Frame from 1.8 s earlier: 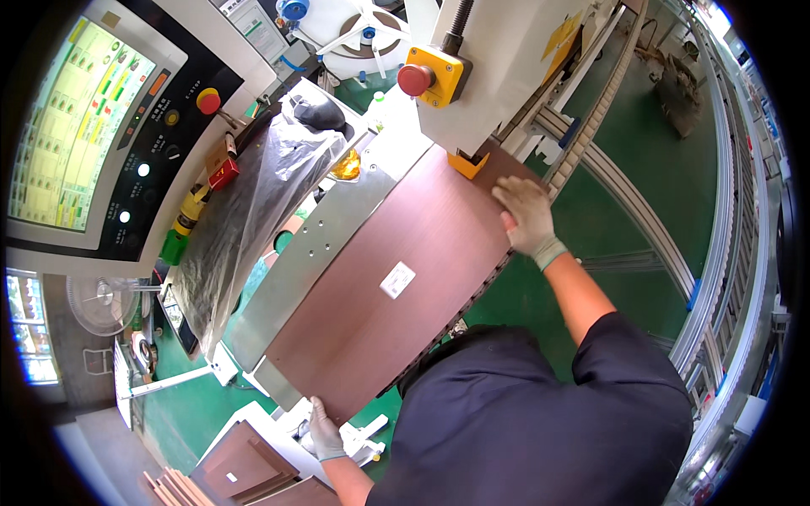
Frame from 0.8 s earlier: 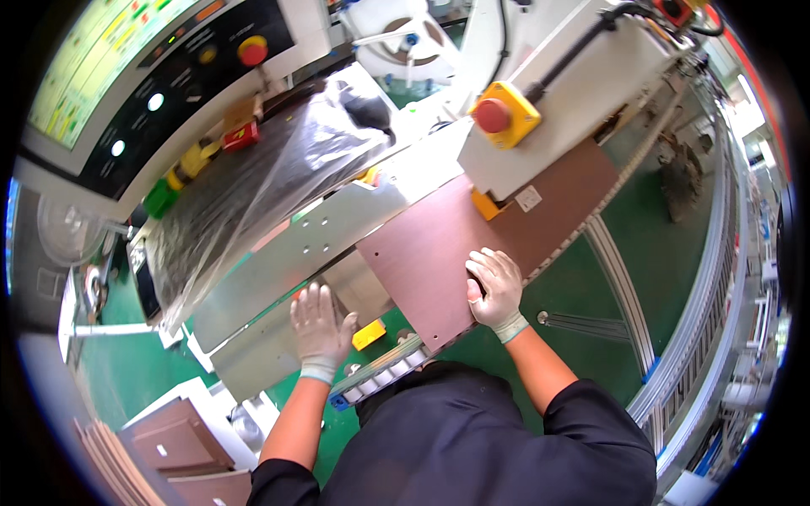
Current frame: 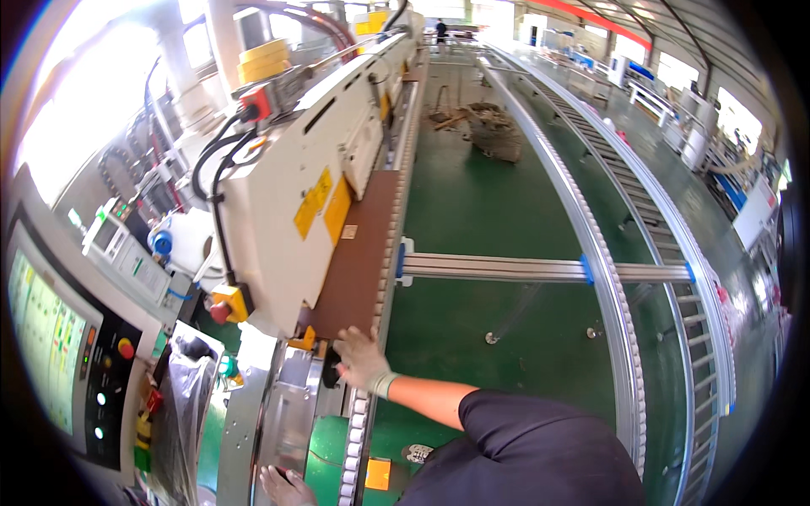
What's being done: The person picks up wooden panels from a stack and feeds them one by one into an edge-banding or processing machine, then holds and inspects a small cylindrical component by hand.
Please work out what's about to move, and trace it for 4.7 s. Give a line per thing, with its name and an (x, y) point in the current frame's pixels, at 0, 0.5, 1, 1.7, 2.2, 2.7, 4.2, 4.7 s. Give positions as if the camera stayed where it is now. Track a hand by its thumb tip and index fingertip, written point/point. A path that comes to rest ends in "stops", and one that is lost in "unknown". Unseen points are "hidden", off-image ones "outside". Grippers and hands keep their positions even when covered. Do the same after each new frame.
brown wooden panel with white label: (359, 250) (390, 240) (390, 240) (390, 240) (390, 240) (390, 240) (390, 240) hidden
left hand: (291, 466)/(270, 461) outside outside outside outside unknown
right hand: (344, 362)/(343, 347) (339, 472)/(345, 466) (343, 445)/(347, 440) outside outside outside (298, 437)/(300, 438) (296, 431)/(301, 432)

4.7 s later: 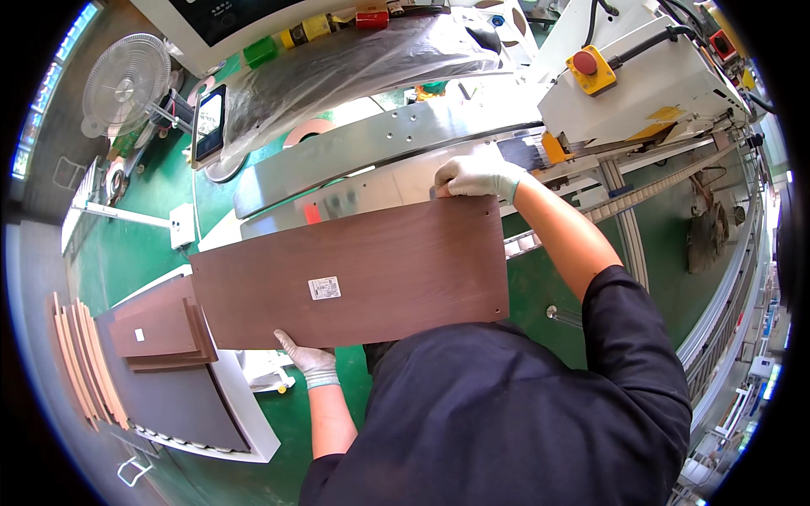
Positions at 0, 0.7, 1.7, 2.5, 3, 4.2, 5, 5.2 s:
brown wooden panel with white label: (354, 276) (412, 240) (522, 164) (580, 134) (699, 184) (671, 114) stops
left hand: (273, 330)/(291, 307) (280, 319)/(300, 296) (273, 292)/(282, 296) (371, 264)/(366, 275) (364, 260)/(357, 261) (344, 261)/(344, 255) (316, 241)/(309, 233) (317, 241)/(310, 234)
right hand: (446, 189)/(443, 193) (471, 260)/(475, 236) (545, 215)/(549, 197) (527, 219)/(531, 204) (530, 208)/(538, 197) (503, 229)/(503, 223) (373, 30)/(396, 12) (379, 23)/(398, 11)

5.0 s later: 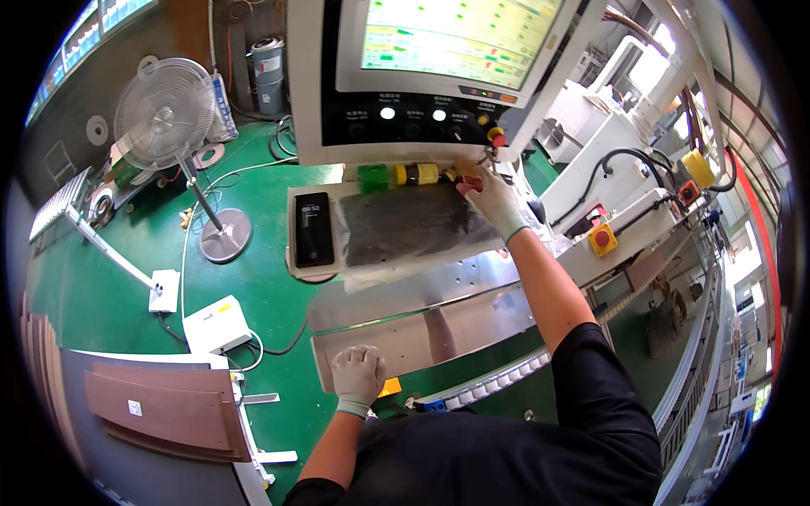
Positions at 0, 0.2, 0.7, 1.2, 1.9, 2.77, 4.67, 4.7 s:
red and gold cigarette pack: (470, 180) (465, 175) (428, 209) stops
round metal component with yellow tape: hidden hidden (453, 175) (459, 153) (400, 338) (400, 379) (416, 382) (418, 383)
left hand: (380, 359)/(374, 352) (383, 359)/(376, 353) (380, 361)/(374, 355) (379, 361)/(374, 353) (406, 347)/(387, 323) (385, 368)/(394, 359) (414, 401)/(400, 371) (418, 403)/(403, 367)
right hand: (463, 188)/(477, 174) (463, 181)/(474, 170) (461, 190)/(455, 168) (473, 154)/(468, 148) (423, 345)/(420, 337) (405, 396)/(404, 357) (428, 376)/(413, 362) (429, 376)/(413, 363)

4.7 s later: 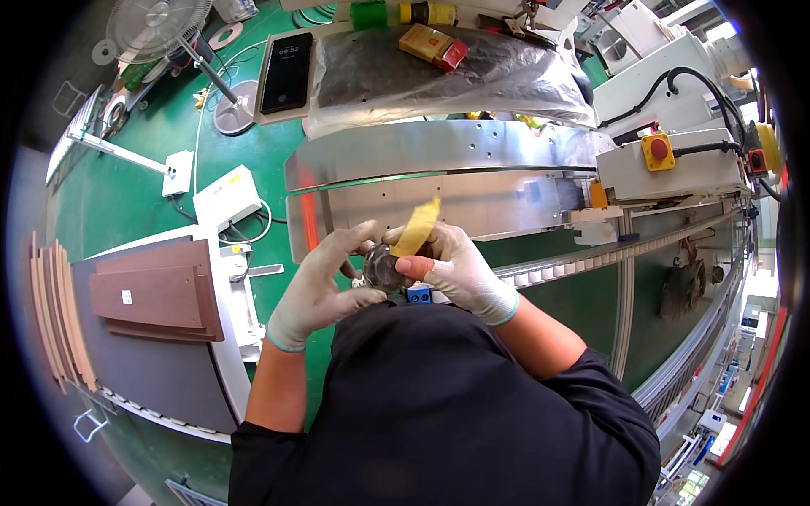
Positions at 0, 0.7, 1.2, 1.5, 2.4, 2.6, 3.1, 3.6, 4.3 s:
round metal component with yellow tape: (386, 266) (400, 274) (403, 267) (395, 264) (381, 260) (391, 269) (408, 254) (407, 264) (390, 258)
left hand: (381, 293)/(372, 241) (397, 319)/(388, 236) (405, 303)/(391, 231) (398, 296)/(387, 229) (387, 289)/(372, 226) (392, 303)/(384, 233) (410, 291)/(397, 220) (403, 302)/(397, 226) (351, 275)/(401, 219)
right hand: (398, 260)/(387, 238) (405, 310)/(398, 238) (408, 309)/(403, 231) (407, 296)/(397, 237) (402, 288)/(398, 255) (400, 302)/(392, 236) (405, 290)/(412, 221) (400, 302)/(409, 230) (394, 293)/(401, 251)

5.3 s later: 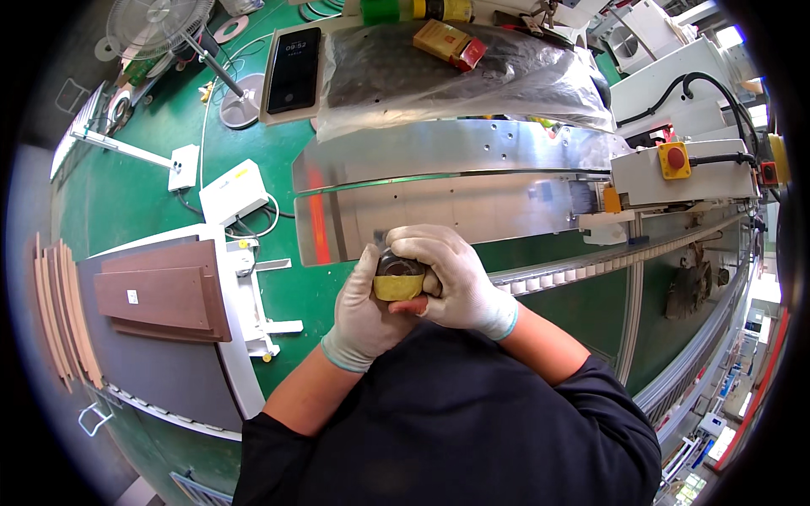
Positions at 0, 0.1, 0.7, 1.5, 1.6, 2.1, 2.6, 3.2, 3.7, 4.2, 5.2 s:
round metal component with yellow tape: (400, 273) (401, 278) (408, 271) (416, 260) (416, 247) (420, 254) (420, 261) (418, 247) (426, 226) (424, 239) (423, 232)
left hand: (359, 247)/(415, 247) (363, 249)/(414, 246) (365, 245)/(419, 246) (422, 251)/(431, 245) (415, 243)/(428, 238) (412, 249)/(415, 224) (409, 256)/(415, 228) (408, 260)/(395, 209) (408, 242)/(394, 194) (416, 260)/(405, 208) (397, 242)/(401, 199)
right hand: (396, 310)/(397, 245) (396, 313)/(397, 251) (395, 308)/(413, 240) (410, 277)/(421, 231) (408, 271)/(416, 217) (423, 286)/(437, 238) (416, 296)/(442, 248) (423, 278)/(440, 220) (431, 252)/(449, 196) (426, 271)/(434, 207) (421, 267)/(435, 208)

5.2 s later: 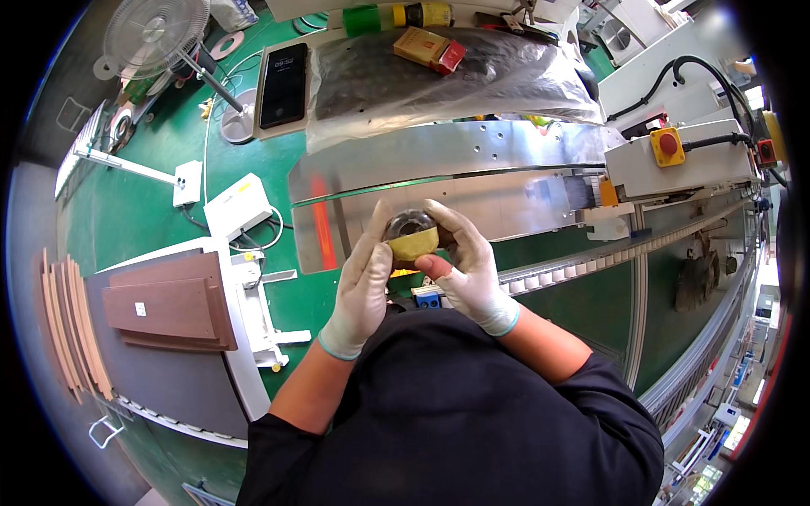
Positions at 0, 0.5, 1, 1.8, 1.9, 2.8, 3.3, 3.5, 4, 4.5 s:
round metal component with yellow tape: (411, 234) (399, 249) (417, 245) (435, 266) (433, 264) (416, 277) (417, 268) (413, 255) (407, 243) (470, 114)
left hand: (385, 245)/(389, 204) (362, 239)/(417, 228) (380, 240)/(425, 231) (366, 270)/(380, 265) (368, 293)/(379, 288) (380, 261)/(392, 257) (398, 255)/(427, 249) (395, 246)/(424, 240) (411, 247)/(413, 234) (375, 235)/(366, 214)
right hand: (411, 269)/(423, 210) (403, 286)/(409, 225) (416, 282)/(410, 216) (433, 293)/(426, 239) (433, 291)/(425, 237) (416, 309)/(408, 250) (411, 307)/(405, 236) (406, 295)/(406, 222) (408, 266)/(407, 208) (468, 140)/(483, 88)

